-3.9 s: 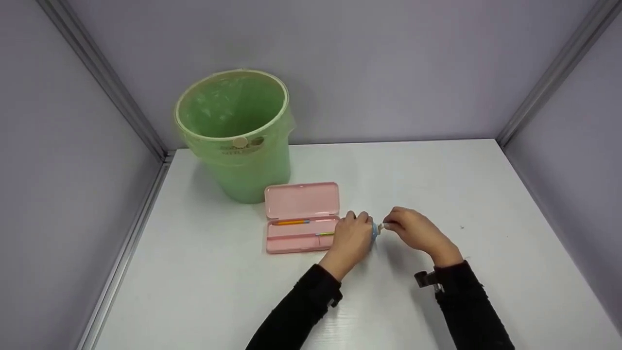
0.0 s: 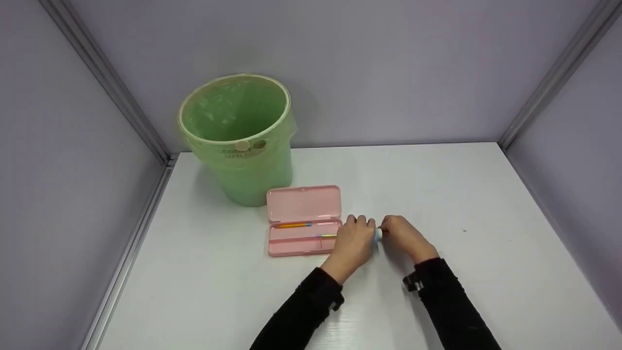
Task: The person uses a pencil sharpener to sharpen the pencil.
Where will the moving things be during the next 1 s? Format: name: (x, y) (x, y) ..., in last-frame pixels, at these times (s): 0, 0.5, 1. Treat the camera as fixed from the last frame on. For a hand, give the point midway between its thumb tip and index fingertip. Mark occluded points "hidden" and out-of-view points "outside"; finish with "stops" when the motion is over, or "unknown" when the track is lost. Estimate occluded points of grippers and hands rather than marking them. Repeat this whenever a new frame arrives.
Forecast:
right hand: (380, 233) (380, 243) (383, 252)

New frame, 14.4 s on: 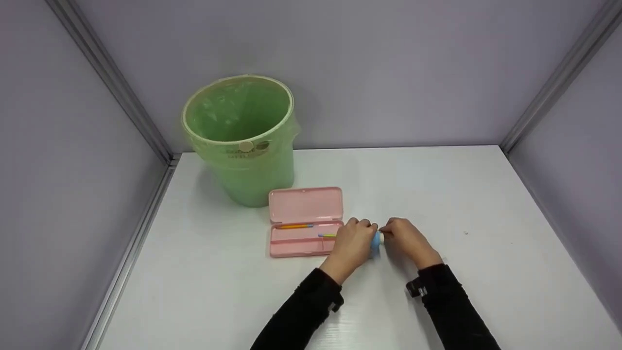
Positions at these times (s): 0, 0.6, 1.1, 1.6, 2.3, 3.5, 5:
right hand: (381, 230) (383, 241) (383, 255) (384, 255) (387, 241) (384, 222) (381, 245)

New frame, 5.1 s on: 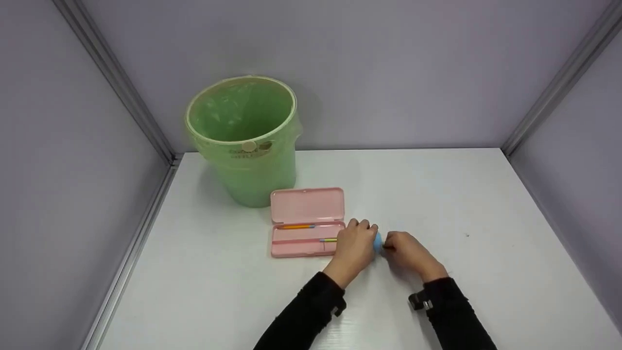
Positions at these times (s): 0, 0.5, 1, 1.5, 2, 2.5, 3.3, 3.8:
right hand: (382, 249) (385, 255) (389, 248) (389, 237) (387, 229) (384, 221) (383, 232) (385, 241)

